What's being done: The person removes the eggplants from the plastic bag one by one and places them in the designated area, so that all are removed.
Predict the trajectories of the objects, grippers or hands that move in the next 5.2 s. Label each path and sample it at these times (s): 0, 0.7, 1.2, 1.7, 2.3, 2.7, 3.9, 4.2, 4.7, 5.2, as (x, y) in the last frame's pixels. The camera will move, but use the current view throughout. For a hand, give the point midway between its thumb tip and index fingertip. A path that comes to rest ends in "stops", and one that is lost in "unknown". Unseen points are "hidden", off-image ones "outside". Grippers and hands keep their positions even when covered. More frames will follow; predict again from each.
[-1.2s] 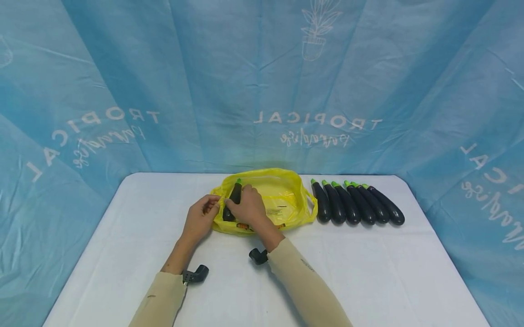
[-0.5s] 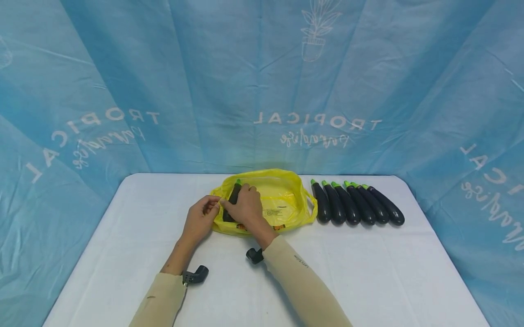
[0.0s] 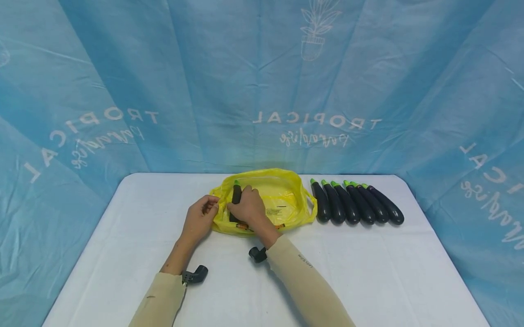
dark purple eggplant with green stem: (236, 202) (247, 201) (250, 200) (256, 195) (270, 196) (282, 197) (319, 199) (330, 200) (344, 195) (354, 193)
right hand: (232, 199) (239, 199) (242, 198) (250, 196) (266, 198) (278, 200) (316, 200) (326, 199) (341, 195) (351, 192)

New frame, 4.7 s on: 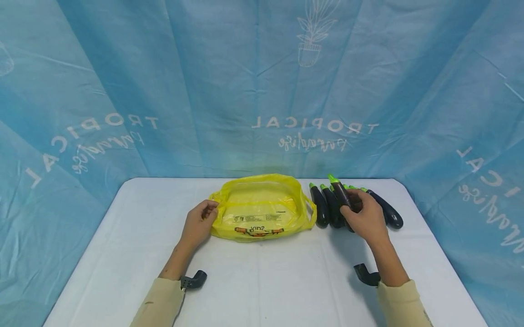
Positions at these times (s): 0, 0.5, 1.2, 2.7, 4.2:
dark purple eggplant with green stem: (342, 199) (352, 196) (369, 194) (395, 197) (396, 204)
right hand: (339, 199) (350, 196) (365, 194) (394, 198) (398, 204)

